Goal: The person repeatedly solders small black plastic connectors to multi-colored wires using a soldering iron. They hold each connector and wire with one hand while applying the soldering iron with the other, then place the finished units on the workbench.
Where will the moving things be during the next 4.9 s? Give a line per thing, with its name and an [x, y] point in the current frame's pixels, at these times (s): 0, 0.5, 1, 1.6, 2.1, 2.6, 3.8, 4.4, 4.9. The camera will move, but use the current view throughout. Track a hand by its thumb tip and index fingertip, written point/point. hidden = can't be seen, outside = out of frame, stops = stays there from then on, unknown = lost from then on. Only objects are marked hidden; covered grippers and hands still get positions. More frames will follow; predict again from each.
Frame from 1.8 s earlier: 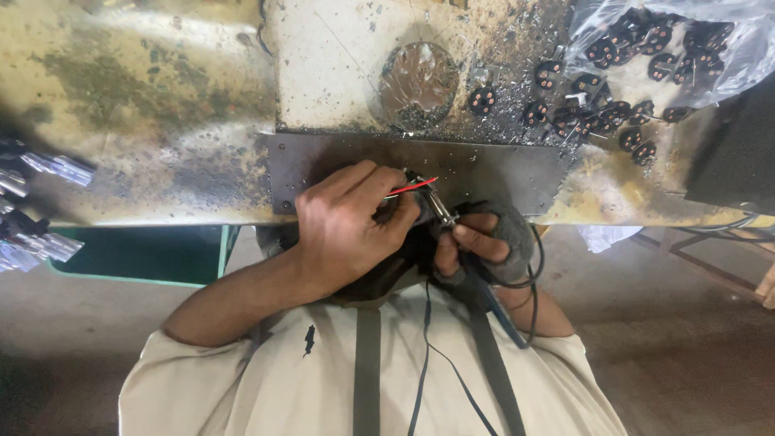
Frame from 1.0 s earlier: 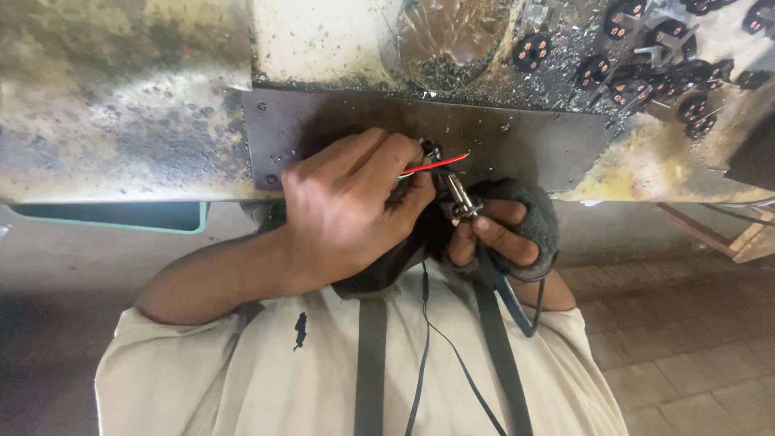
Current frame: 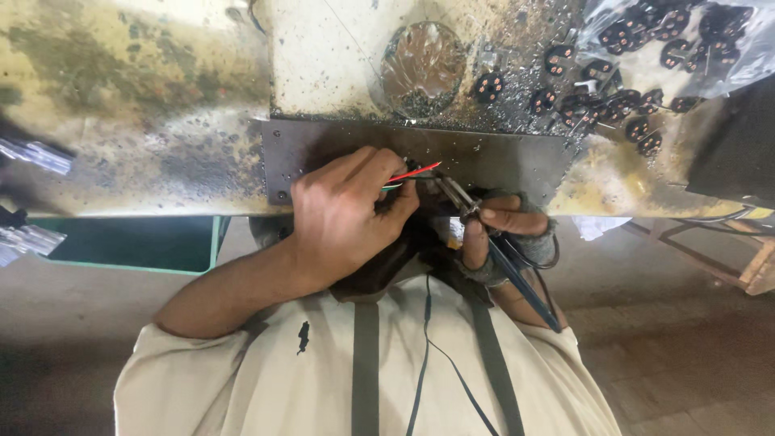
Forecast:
blue-handled soldering iron: [496, 246] [486, 216] [492, 216] [483, 213] [478, 214] [457, 209] [456, 225] [463, 262] [466, 263]
black cable with colored wires: [392, 180] [391, 176] [401, 180] [408, 179] [382, 125] [367, 177] [386, 188] [391, 187] [393, 188]
round black plastic connector: [412, 167] hidden hidden [417, 169] [396, 128] [404, 168] [405, 175] stops
left hand: [408, 183]/[395, 171] [404, 186]/[394, 169] [409, 188]/[409, 169] [414, 189]/[413, 176] [377, 112]/[363, 127] [390, 158]/[377, 169] [398, 183]/[389, 178] [404, 182]/[389, 183] [404, 180]/[390, 179]
right hand: [464, 225]/[488, 211] [434, 181]/[459, 176] [429, 192]/[441, 184] [432, 177]/[449, 178] [429, 186]/[483, 186] [404, 196]/[411, 175] [419, 213]/[442, 171] [454, 221]/[462, 223] [447, 232]/[462, 231]

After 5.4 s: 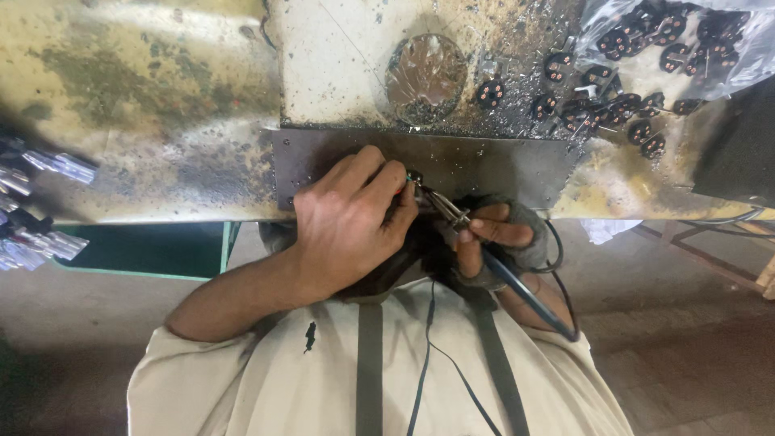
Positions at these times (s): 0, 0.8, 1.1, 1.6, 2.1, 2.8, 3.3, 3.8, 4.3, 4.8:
blue-handled soldering iron: [490, 258] [482, 261] [480, 228] [592, 160] [481, 209] [478, 204] [472, 199] [465, 190] [544, 184] [502, 189]
black cable with colored wires: [400, 190] [400, 189] [402, 187] hidden hidden hidden [347, 198] hidden hidden hidden
black cable with colored wires: hidden hidden hidden hidden hidden hidden hidden outside [437, 189] [428, 178]
round black plastic connector: hidden hidden hidden hidden [511, 159] [432, 176] [424, 165] [420, 159] [427, 170] [427, 170]
left hand: [407, 184]/[394, 184] [410, 188]/[395, 188] [408, 185]/[394, 185] [410, 182]/[396, 186] [409, 197]/[395, 187] [409, 184]/[401, 184] [367, 209]/[357, 193] outside [396, 230]/[390, 203] [428, 189]/[413, 187]
right hand: [467, 223]/[484, 220] [455, 233]/[470, 229] [457, 221]/[474, 203] [541, 115]/[585, 96] [481, 177]/[478, 158] [429, 182]/[457, 173] [432, 170]/[466, 162] [415, 164]/[468, 159] [506, 156]/[534, 140] [438, 186]/[502, 165]

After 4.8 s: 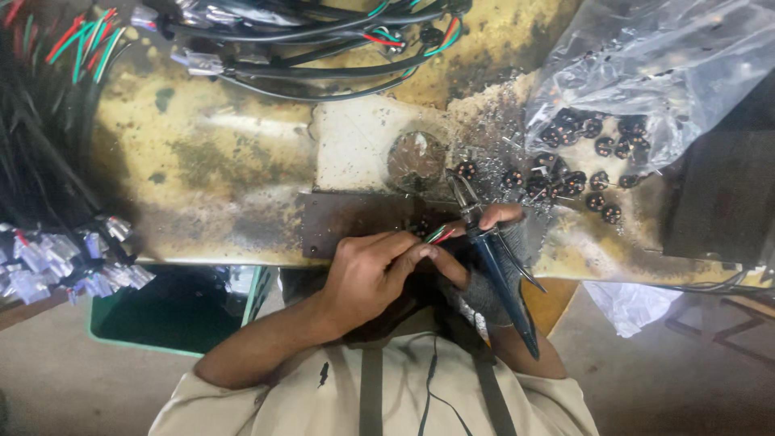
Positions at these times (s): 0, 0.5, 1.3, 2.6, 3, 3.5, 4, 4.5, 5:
blue-handled soldering iron: [487, 252] [485, 251] [485, 254] [470, 276] [470, 318] [467, 314] [476, 314] [484, 313] [490, 315]
black cable with colored wires: [424, 242] [419, 245] [411, 258] [389, 246] [396, 243] [401, 241] stops
left hand: [423, 249]/[412, 249] [420, 250]/[417, 245] [412, 257]/[412, 248] [407, 245]/[403, 235] [414, 243]/[405, 233] [417, 244]/[406, 230] stops
right hand: [434, 251]/[483, 231] [435, 245]/[481, 218] [437, 235]/[464, 226] [442, 262]/[485, 232] [461, 279]/[471, 284] [447, 287]/[460, 288] [465, 285]/[478, 285] [463, 273]/[470, 278] [481, 275]/[484, 270]

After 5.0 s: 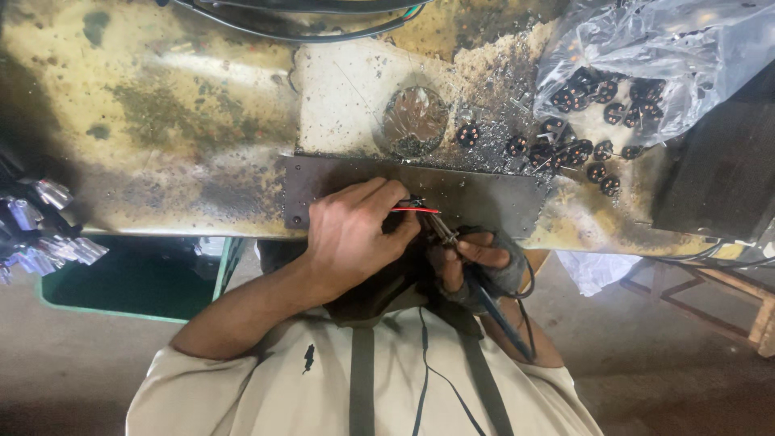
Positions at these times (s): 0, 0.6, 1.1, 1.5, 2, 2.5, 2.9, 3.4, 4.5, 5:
blue-handled soldering iron: [473, 282] [451, 258] [460, 241] [470, 229] [479, 229] [487, 229] [484, 227] [484, 228] [463, 223] [467, 219]
black cable with colored wires: [395, 211] [397, 210] [399, 204] [400, 203] [411, 199] [412, 211] [419, 203] [400, 157] [386, 224] [390, 215]
left hand: [412, 212]/[398, 203] [409, 211]/[398, 202] [408, 215]/[395, 199] [410, 215]/[405, 197] [411, 210]/[406, 203] [411, 219]/[406, 210] [413, 216]/[414, 204] [394, 153]/[381, 154] [407, 230]/[407, 225] [393, 204]/[393, 195]
right hand: [467, 242]/[470, 237] [428, 250]/[431, 238] [421, 204]/[436, 202] [430, 202]/[431, 193] [431, 195]/[432, 196] [424, 204]/[445, 200] [429, 200]/[437, 199] [436, 194]/[487, 188] [447, 198]/[438, 185] [451, 180]/[418, 179]

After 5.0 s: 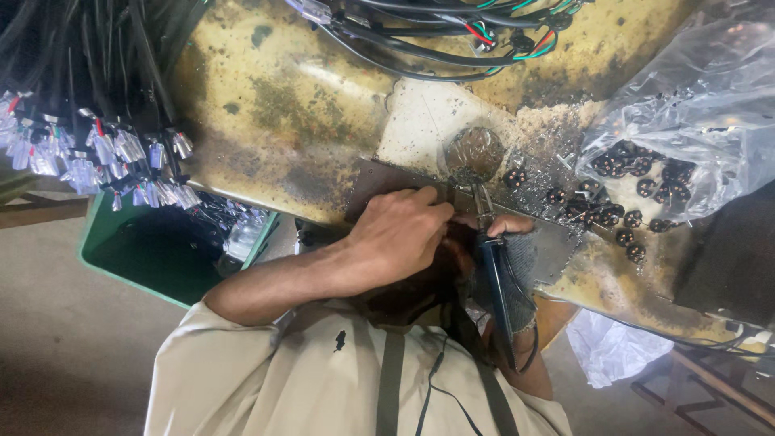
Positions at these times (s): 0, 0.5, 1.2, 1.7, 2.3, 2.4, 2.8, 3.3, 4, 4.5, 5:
blue-handled soldering iron: [494, 266] [501, 305] [487, 313] [495, 318] [500, 315] [496, 316] [484, 322] [474, 307] [533, 266] [530, 270] [559, 256]
right hand: [486, 227]/[454, 221] [485, 268]/[498, 265] [475, 276]/[486, 277] [484, 282]/[490, 279] [476, 281]/[487, 275] [472, 283]/[483, 282] [489, 274]/[500, 274] [482, 275]/[491, 273] [519, 238]/[544, 237] [532, 247]/[525, 232] [513, 234]/[564, 206]

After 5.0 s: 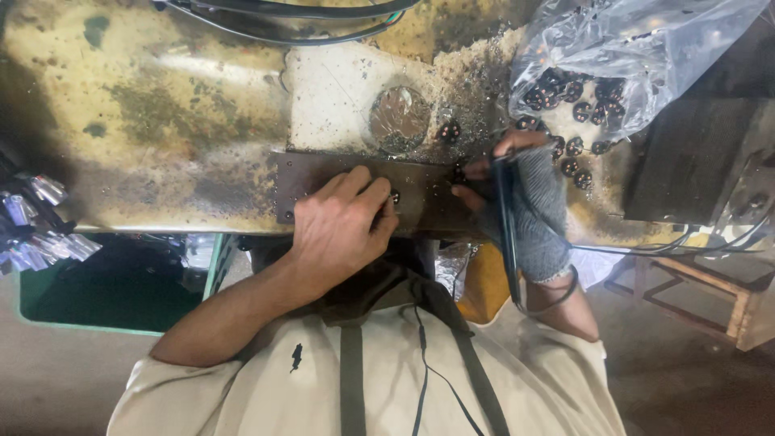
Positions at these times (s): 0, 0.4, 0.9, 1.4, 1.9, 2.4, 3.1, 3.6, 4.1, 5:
blue-handled soldering iron: [505, 200] [449, 225] [442, 221] [444, 221] [440, 218] [478, 221] [485, 213] [490, 217] [462, 236] [467, 228]
black cable with colored wires: [384, 208] [380, 207] [376, 205] [312, 6] stops
black cable with colored wires: hidden hidden hidden hidden outside [422, 210] [410, 214] [427, 203] [367, 227] [396, 213]
round black plastic connector: [461, 173] [406, 193] [409, 194] [407, 190] stops
left hand: [390, 207]/[380, 201] [388, 205]/[380, 204] [386, 201]/[368, 191] [158, 91]/outside outside [428, 248]/[427, 222] [471, 340]/[543, 357] [459, 247]/[475, 237] [385, 226]/[381, 218] [397, 219]/[396, 214]
right hand: [458, 187]/[500, 148] [405, 205]/[423, 198] [410, 194]/[447, 189] [400, 191]/[439, 187] [400, 190]/[447, 182] [437, 190]/[481, 179] [447, 187]/[489, 172] [459, 193]/[504, 176] [406, 217]/[405, 211] [414, 209]/[457, 193]

